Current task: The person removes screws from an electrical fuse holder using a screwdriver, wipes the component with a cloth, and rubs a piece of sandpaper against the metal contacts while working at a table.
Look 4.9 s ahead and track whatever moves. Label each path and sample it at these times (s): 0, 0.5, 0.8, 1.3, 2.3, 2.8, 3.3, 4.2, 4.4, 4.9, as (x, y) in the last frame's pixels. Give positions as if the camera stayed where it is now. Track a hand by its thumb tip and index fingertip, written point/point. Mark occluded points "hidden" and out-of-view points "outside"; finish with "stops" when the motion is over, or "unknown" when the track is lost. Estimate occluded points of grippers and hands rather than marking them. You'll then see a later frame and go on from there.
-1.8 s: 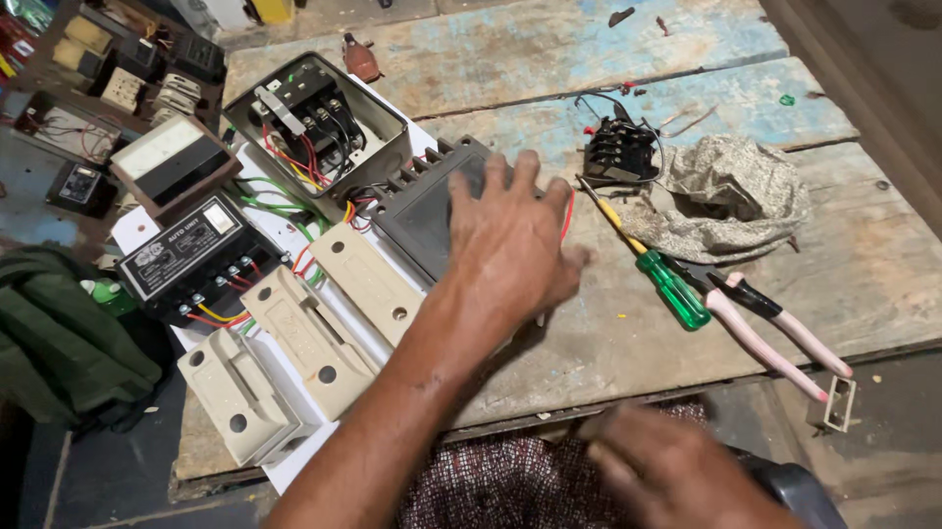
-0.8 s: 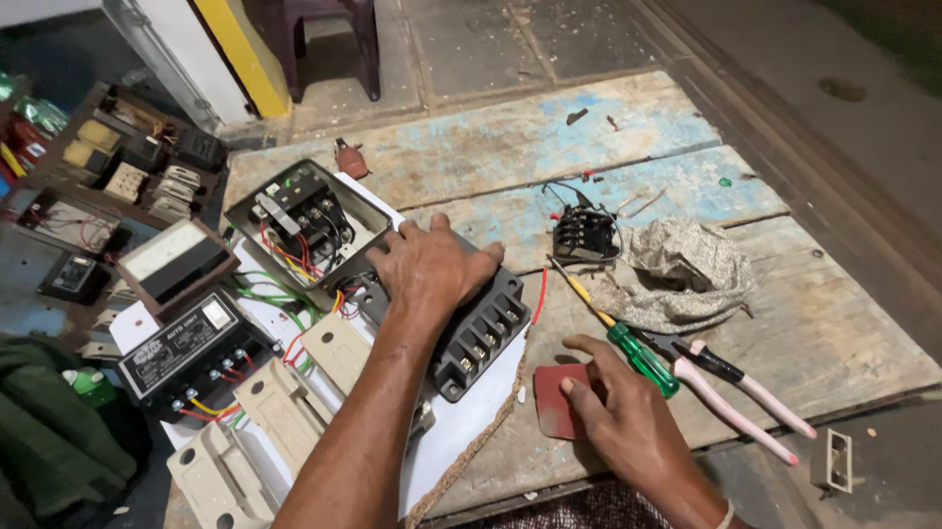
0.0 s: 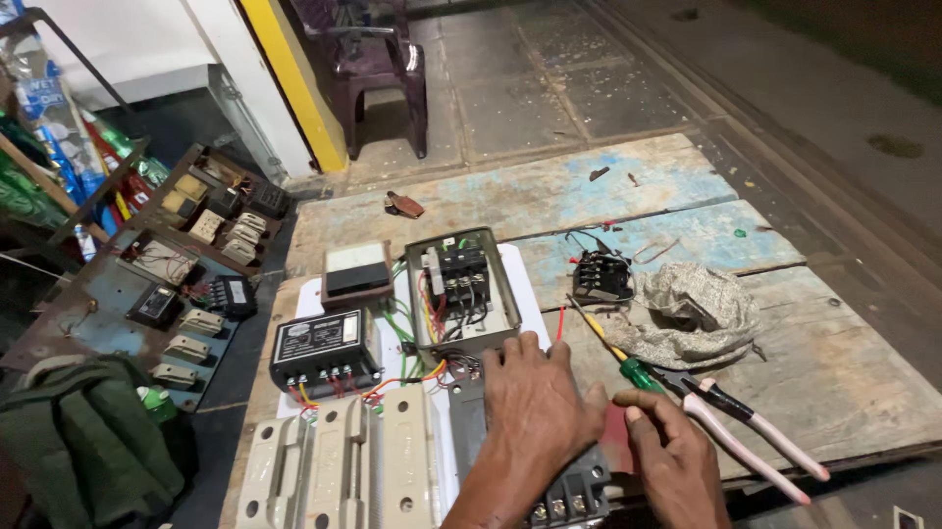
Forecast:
piece of red sandpaper with tan backing: (617, 436) (619, 433) (646, 411) (688, 381) (634, 344) (601, 320) (660, 322) (660, 359) (616, 373) (631, 389)
black relay block with metal pins and red button: (602, 276) (602, 276) (602, 276) (620, 275) (635, 344) (557, 334) (520, 332) (545, 343) (545, 339) (539, 344)
left hand: (597, 386)/(552, 350) (590, 395)/(567, 368) (583, 390)/(576, 362) (592, 306)/(600, 253) (617, 359)/(667, 326) (535, 344)/(545, 308) (544, 353)/(535, 310) (558, 344)/(547, 317) (561, 345)/(542, 316) (557, 349)/(529, 315)
right hand: (634, 413)/(621, 401) (625, 419)/(633, 379) (657, 397)/(657, 375) (706, 362)/(694, 360) (688, 368)/(642, 355) (534, 402)/(570, 310) (663, 321)/(683, 272) (655, 352)/(638, 345) (627, 366)/(616, 353) (623, 365)/(626, 359)

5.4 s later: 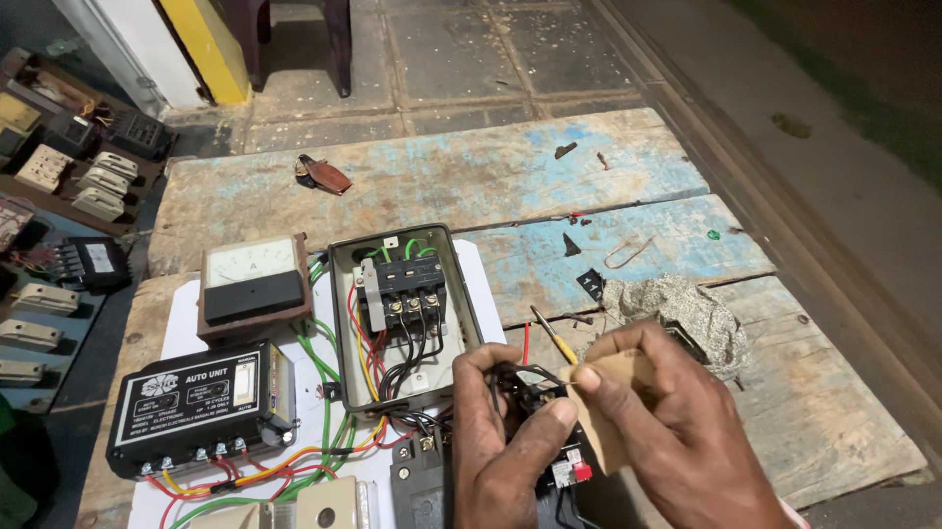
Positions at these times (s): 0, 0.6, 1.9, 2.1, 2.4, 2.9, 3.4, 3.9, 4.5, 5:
piece of red sandpaper with tan backing: (612, 403) (619, 423) (598, 396) (603, 451) (603, 480) (646, 288) (602, 237) (610, 455) outside outside
black relay block with metal pins and red button: (548, 438) (549, 439) (541, 433) (541, 438) (529, 437) (522, 421) (506, 441) (485, 468) (540, 522) (545, 513)
grey patterned cloth rag: (677, 320) (677, 320) (677, 320) (677, 320) (677, 320) (677, 320) (556, 252) (580, 463) (597, 511) outside
left hand: (555, 406)/(517, 354) (555, 408)/(520, 356) (552, 410)/(524, 365) (547, 407)/(520, 361) (535, 406)/(509, 361) (522, 388)/(496, 339) (484, 453)/(491, 431) (464, 448)/(456, 370) (541, 487)/(526, 404) (549, 479)/(538, 402)
right hand: (596, 376)/(596, 369) (595, 395)/(616, 393) (580, 377)/(606, 380) (579, 416)/(608, 413) (577, 458)/(606, 455) (623, 269)/(642, 256) (599, 240)/(605, 238) (619, 478)/(616, 466) outside outside

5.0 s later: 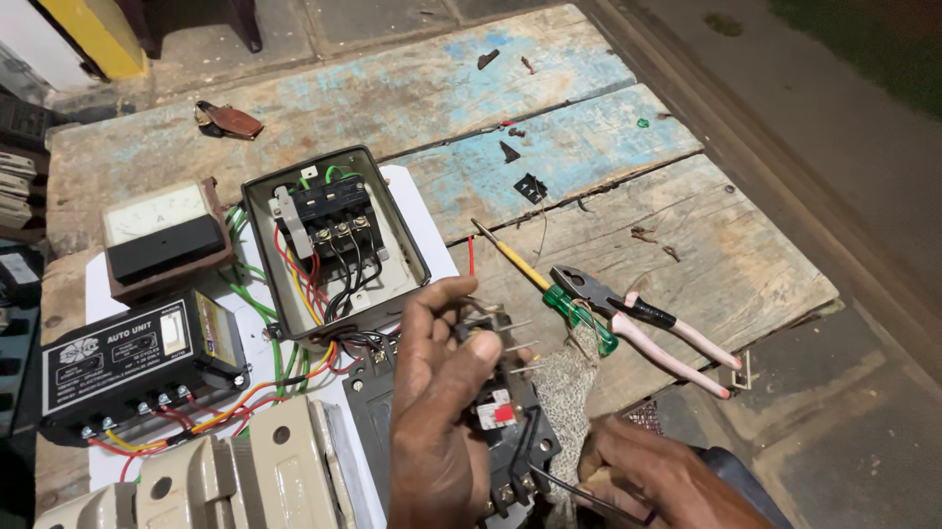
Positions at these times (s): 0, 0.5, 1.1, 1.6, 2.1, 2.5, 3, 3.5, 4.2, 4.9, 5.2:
piece of red sandpaper with tan backing: (614, 455) (614, 451) (605, 414) (434, 261) (429, 317) (424, 360) (419, 412) (427, 441) (355, 419) (543, 311) (556, 333)
black relay block with metal pins and red button: (489, 375) (455, 450) (369, 438) (253, 444) (221, 446) (222, 446) (214, 456) (218, 454) (175, 458) (383, 337) (452, 340)
grey patterned cloth rag: (562, 411) (578, 427) (576, 431) (348, 252) (296, 303) (286, 319) (288, 307) (286, 314) (274, 318) (294, 359) (294, 359)
left hand: (484, 338)/(474, 282) (457, 405)/(447, 326) (313, 398)/(336, 328) (166, 406)/(225, 307) (143, 398)/(205, 310) (142, 412)/(204, 321) (129, 417)/(200, 330) (128, 423)/(198, 337) (46, 437)/(151, 343) (360, 279)/(368, 255) (454, 288)/(429, 271)
right hand: (596, 486)/(572, 448) (601, 459)/(606, 451) (601, 421)/(605, 411) (414, 237)/(420, 238) (340, 383)/(346, 352) (316, 368)/(340, 347) (375, 428)/(386, 400) (351, 441)/(364, 418) (302, 388)/(320, 374) (518, 289)/(518, 263) (523, 325)/(538, 292)

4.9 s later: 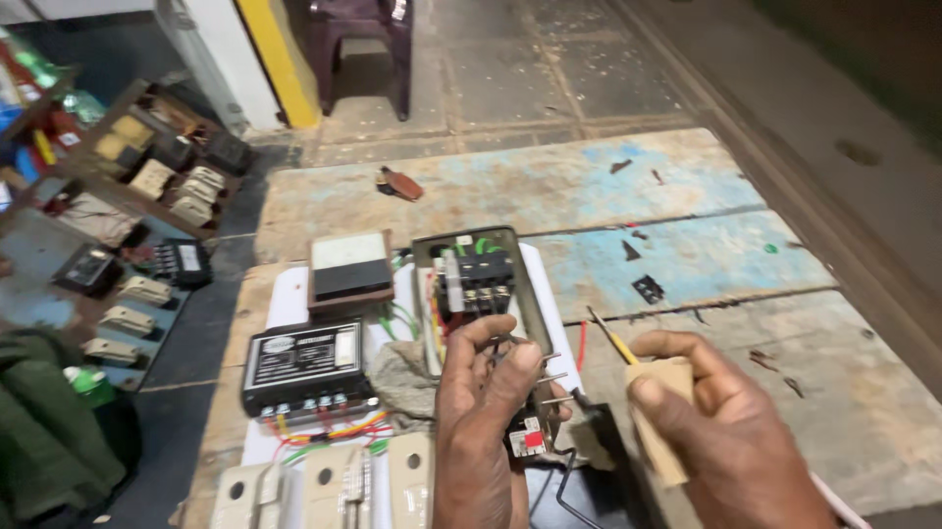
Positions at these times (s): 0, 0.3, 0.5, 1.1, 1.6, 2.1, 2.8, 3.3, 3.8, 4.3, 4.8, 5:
piece of red sandpaper with tan backing: (662, 411) (668, 437) (661, 457) (657, 445) (653, 454) (658, 459) (643, 411) (635, 406) (636, 399) (642, 439) (625, 391) (651, 438)
black relay block with metal pins and red button: (527, 400) (577, 418) (586, 420) (586, 424) (578, 431) (576, 429) (581, 425) (588, 432) (588, 430) (582, 428) (587, 426) (591, 429)
left hand: (526, 346)/(519, 323) (592, 371)/(561, 347) (604, 376)/(562, 347) (631, 399)/(541, 330) (624, 409)/(525, 333) (615, 404)/(518, 338) (585, 384)/(518, 336) (588, 383)/(520, 339) (587, 387)/(525, 344) (582, 385)/(514, 337) (586, 387)/(522, 344) (585, 382)/(522, 341)
right hand: (643, 385)/(640, 358) (636, 419)/(652, 390) (634, 427)/(647, 396) (626, 422)/(633, 382) (619, 425)/(632, 376) (618, 434)/(635, 382) (617, 389)/(631, 365) (614, 394)/(622, 370) (612, 386)/(623, 360) (612, 402)/(627, 379) (613, 378)/(625, 359) (620, 398)/(637, 378)

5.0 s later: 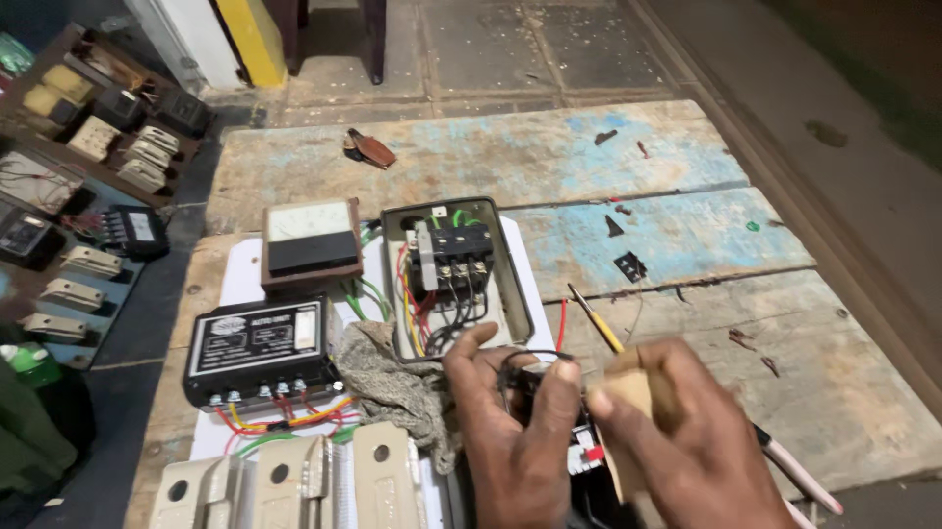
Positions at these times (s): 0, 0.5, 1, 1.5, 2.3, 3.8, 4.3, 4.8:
piece of red sandpaper with tan backing: (626, 420) (603, 372) (666, 435) (609, 369) (608, 416) (705, 421) (684, 413) (720, 384)
black relay block with metal pins and red button: (564, 414) (559, 410) (548, 407) (557, 408) (552, 407) (681, 435) (599, 381) (539, 372)
left hand: (557, 365)/(492, 323) (556, 366)/(494, 326) (539, 360)/(486, 327) (545, 363)/(485, 327) (546, 359)/(486, 324) (694, 456)/(681, 381) (672, 494)/(527, 302) (568, 384)/(515, 291)
right hand: (594, 380)/(611, 358) (585, 365)/(597, 351) (641, 390)/(659, 365) (582, 361)/(593, 342) (583, 387)/(596, 362) (683, 392)/(667, 397) (643, 396)/(657, 382) (702, 354)/(698, 344)

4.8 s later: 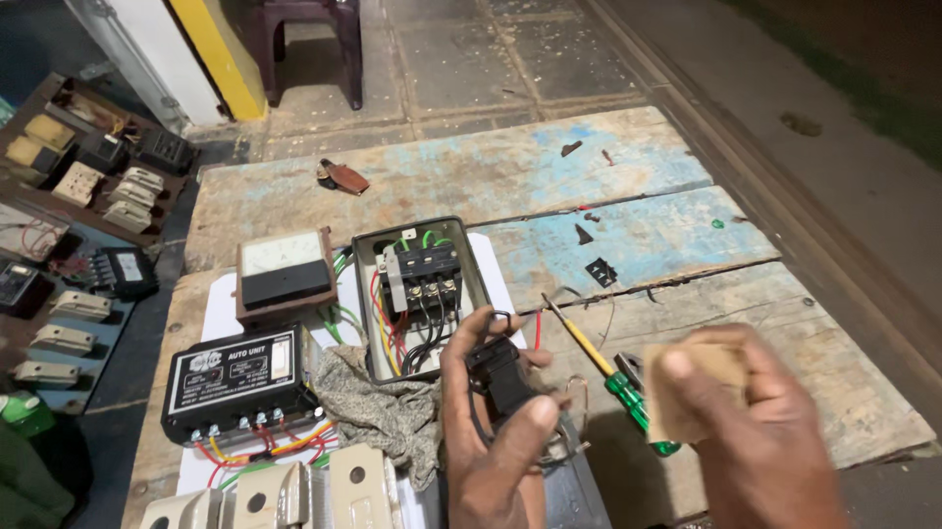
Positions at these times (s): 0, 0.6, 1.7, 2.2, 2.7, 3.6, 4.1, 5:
piece of red sandpaper with tan backing: (692, 392) (589, 397) (585, 382) (592, 380) (603, 416) (598, 413) (600, 416) (587, 398)
black relay block with metal pins and red button: (512, 394) (516, 419) (524, 446) (524, 445) (525, 446) (515, 447) stops
left hand: (537, 405)/(488, 314) (564, 447)/(487, 327) (579, 455)/(482, 342) (578, 455)/(476, 341) (576, 452)/(474, 338) (565, 456)/(466, 339) (564, 451)/(467, 336) (568, 460)/(465, 345)
right hand: (672, 363)/(669, 354) (561, 394)/(571, 391) (559, 391)/(575, 395) (554, 382)/(569, 385) (562, 399)/(578, 399) stops

